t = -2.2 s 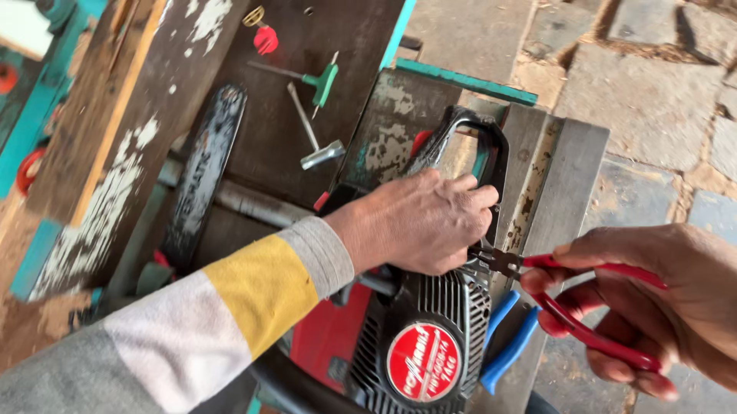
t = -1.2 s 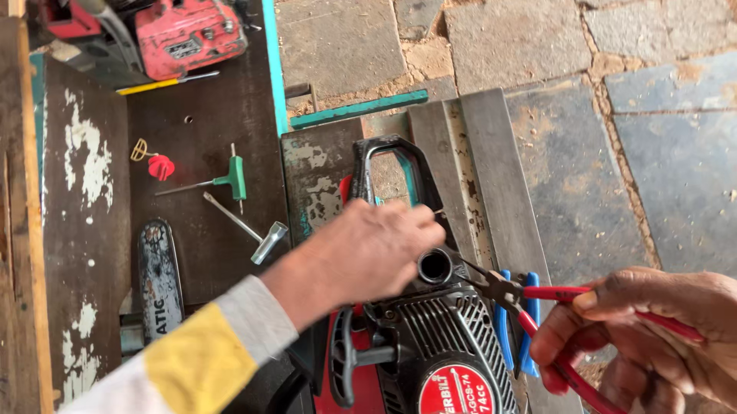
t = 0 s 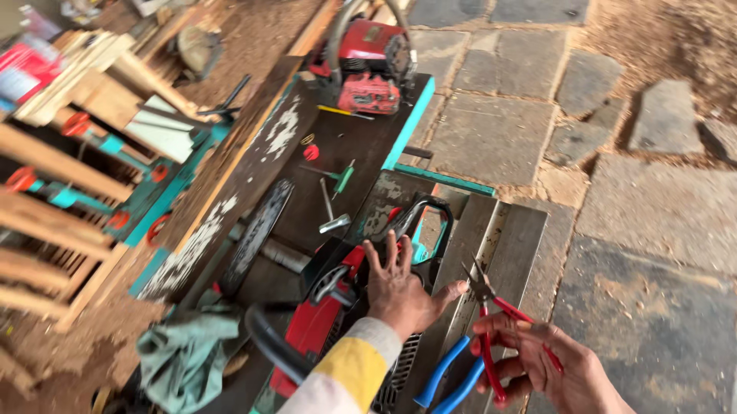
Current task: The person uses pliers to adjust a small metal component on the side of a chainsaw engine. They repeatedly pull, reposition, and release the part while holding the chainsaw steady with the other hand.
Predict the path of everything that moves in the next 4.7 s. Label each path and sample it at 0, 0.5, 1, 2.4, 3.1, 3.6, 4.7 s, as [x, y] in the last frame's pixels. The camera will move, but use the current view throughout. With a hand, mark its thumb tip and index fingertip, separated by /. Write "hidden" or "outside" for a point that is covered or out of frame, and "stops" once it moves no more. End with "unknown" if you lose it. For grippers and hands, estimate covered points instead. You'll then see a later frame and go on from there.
red-handled pliers: [497, 320] [488, 300] [492, 290] [503, 263] [487, 220] [502, 217] [498, 230]
red and black Powerbilt chainsaw: [351, 301] [354, 290] [358, 293] [357, 281] [353, 273] [379, 280] [365, 271]
left hand: [465, 289]/[408, 282] [440, 301]/[413, 265] [439, 296]/[417, 262] [446, 299]/[426, 277] [430, 289]/[409, 293] [426, 287]/[421, 287] [452, 282]/[433, 284]
right hand: [520, 318]/[476, 330] [518, 291]/[461, 304] [523, 284]/[471, 295] [532, 252]/[486, 275] [510, 195]/[480, 242] [506, 194]/[511, 242] [504, 196]/[500, 249]

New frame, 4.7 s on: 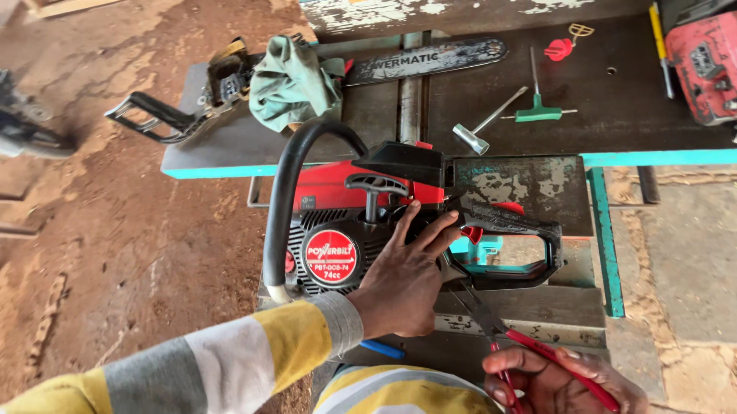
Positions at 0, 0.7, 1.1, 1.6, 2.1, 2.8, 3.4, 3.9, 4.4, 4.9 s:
red-handled pliers: [514, 350] [528, 346] [517, 345] [518, 343] [507, 351] [513, 309] [501, 274] [479, 274] [470, 272] [470, 284]
red and black Powerbilt chainsaw: [380, 223] [387, 230] [379, 223] [377, 225] [377, 230] [389, 232] stops
left hand: [421, 318]/[411, 297] [421, 311]/[413, 276] [415, 302]/[412, 289] [403, 313]/[393, 278] [403, 320]/[393, 276] [412, 319]/[397, 282] [410, 321]/[406, 282] [410, 324]/[478, 275] [412, 325]/[459, 279] [407, 321]/[408, 287]
right hand: [567, 344]/[492, 358] [575, 335]/[494, 367] [569, 337]/[492, 362] [560, 331]/[485, 362] [547, 338]/[484, 361] [547, 276]/[477, 322] [519, 227]/[462, 277] [490, 216]/[442, 283] [479, 206]/[430, 283] [479, 247]/[447, 292]

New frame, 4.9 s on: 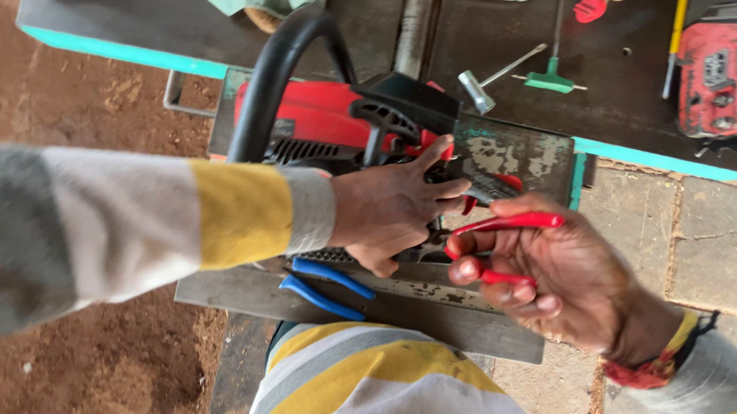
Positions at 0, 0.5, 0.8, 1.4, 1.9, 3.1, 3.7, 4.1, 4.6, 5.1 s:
red-handled pliers: [484, 244] [489, 258] [500, 261] [508, 257] [518, 254] [485, 230] [473, 227] [463, 226] [481, 239] [487, 239]
red and black Powerbilt chainsaw: [375, 167] [360, 176] [357, 175] [364, 173] [375, 176] [373, 159] [376, 161] [370, 167] [379, 166] [363, 178]
left hand: [384, 270]/[386, 231] [385, 272]/[361, 227] [383, 274]/[368, 228] [389, 275]/[384, 227] [392, 273]/[394, 230] [384, 268]/[422, 223] [392, 273]/[457, 219] [404, 261]/[451, 218] [413, 237]/[446, 207] [371, 172]/[359, 152]
right hand: [502, 202]/[454, 250] [506, 216]/[476, 265] [524, 224]/[502, 267] [547, 193]/[459, 266] [566, 186]/[488, 250] [502, 156]/[442, 236] [470, 161]/[421, 242] [460, 178]/[433, 240] [488, 195]/[490, 243] [504, 191]/[487, 249]

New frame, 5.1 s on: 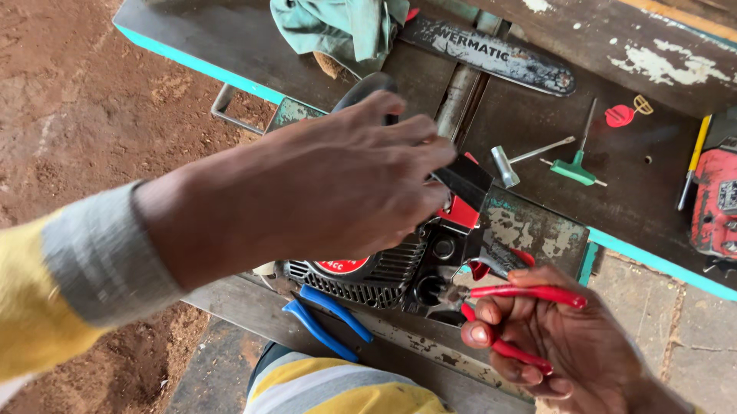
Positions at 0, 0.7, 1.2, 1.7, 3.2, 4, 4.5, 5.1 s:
red-handled pliers: [497, 310] [492, 303] [502, 265] [482, 291] [484, 301] [471, 299] [466, 290] [452, 281]
red and black Powerbilt chainsaw: [403, 230] [376, 216] [389, 215] stops
left hand: [412, 227]/[405, 206] [374, 301]/[389, 263] [476, 368]/[522, 231] [505, 373]/[522, 282] [523, 340]/[496, 262] [511, 340]/[477, 256] [513, 337]/[476, 254] [493, 328]/[460, 247]
right hand: [521, 269]/[496, 320] [516, 258]/[506, 309] [520, 240]/[478, 271] [498, 248]/[465, 273] [448, 319]/[459, 298] [440, 303]/[449, 283] [435, 301]/[455, 286] [443, 299]/[454, 285]

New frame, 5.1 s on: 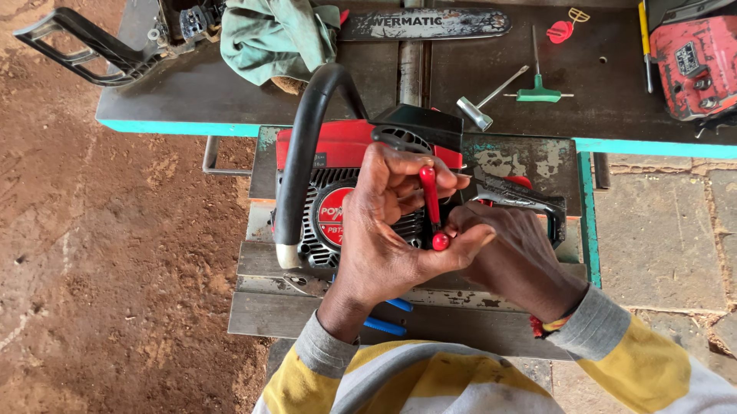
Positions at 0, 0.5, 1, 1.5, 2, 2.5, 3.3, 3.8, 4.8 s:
red-handled pliers: [433, 212] [429, 218] [456, 208] [467, 205] [594, 185] [590, 292] [571, 331] [555, 335] [548, 307]
red and black Powerbilt chainsaw: [371, 195] [371, 195] [371, 195] [371, 195] [381, 189] [369, 177] [324, 184] [324, 183] [339, 167]
left hand: [485, 239]/[428, 180] [476, 263]/[428, 167] [481, 271]/[439, 123] [515, 255]/[465, 156] [473, 267]/[425, 222] [494, 276]/[417, 228] [430, 289]/[400, 294] [376, 273]/[366, 261] [430, 268]/[389, 231]
right hand: [456, 254]/[459, 235] [510, 219]/[513, 212] [506, 220]/[509, 216] [483, 246]/[485, 199] [576, 181]/[549, 180] [585, 283]/[548, 280] [568, 323]/[530, 316] [554, 330]/[520, 322] [539, 300]/[506, 305]

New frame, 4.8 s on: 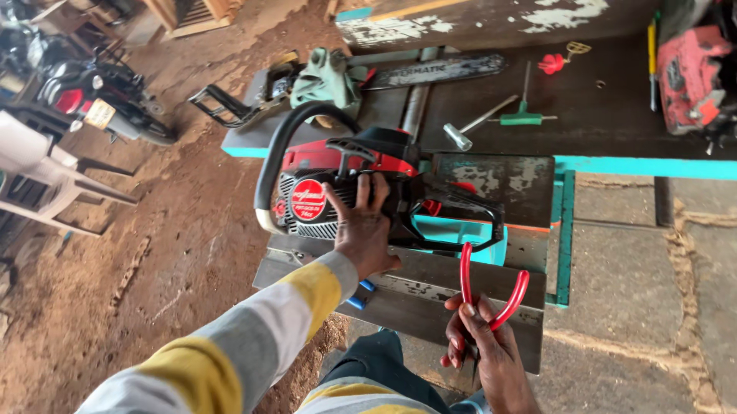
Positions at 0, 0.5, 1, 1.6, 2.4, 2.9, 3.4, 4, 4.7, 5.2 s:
red-handled pliers: [484, 317] [479, 326] [480, 328] [476, 327] [490, 242] [478, 183] [484, 188] [482, 214] [480, 213] [492, 217]
red and black Powerbilt chainsaw: [351, 186] [355, 182] [353, 182] [351, 181] [349, 190] [356, 198] [325, 223] [333, 212] stops
left hand: [395, 267]/[368, 232] [379, 252]/[362, 227] [379, 236]/[369, 213] [372, 229]/[366, 208] [431, 221]/[438, 232] [426, 251]/[409, 274] [400, 274]/[384, 291] [388, 237]/[379, 247] [404, 259]/[398, 262] [405, 253]/[402, 259]
right hand: [468, 304]/[448, 309] [466, 315]/[445, 321] [472, 316]/[449, 323] [467, 314]/[445, 323] [479, 237]/[459, 252] [464, 185]/[452, 200] [472, 187]/[460, 209] [469, 211]/[466, 233] [471, 211]/[465, 238] [479, 211]/[476, 241]

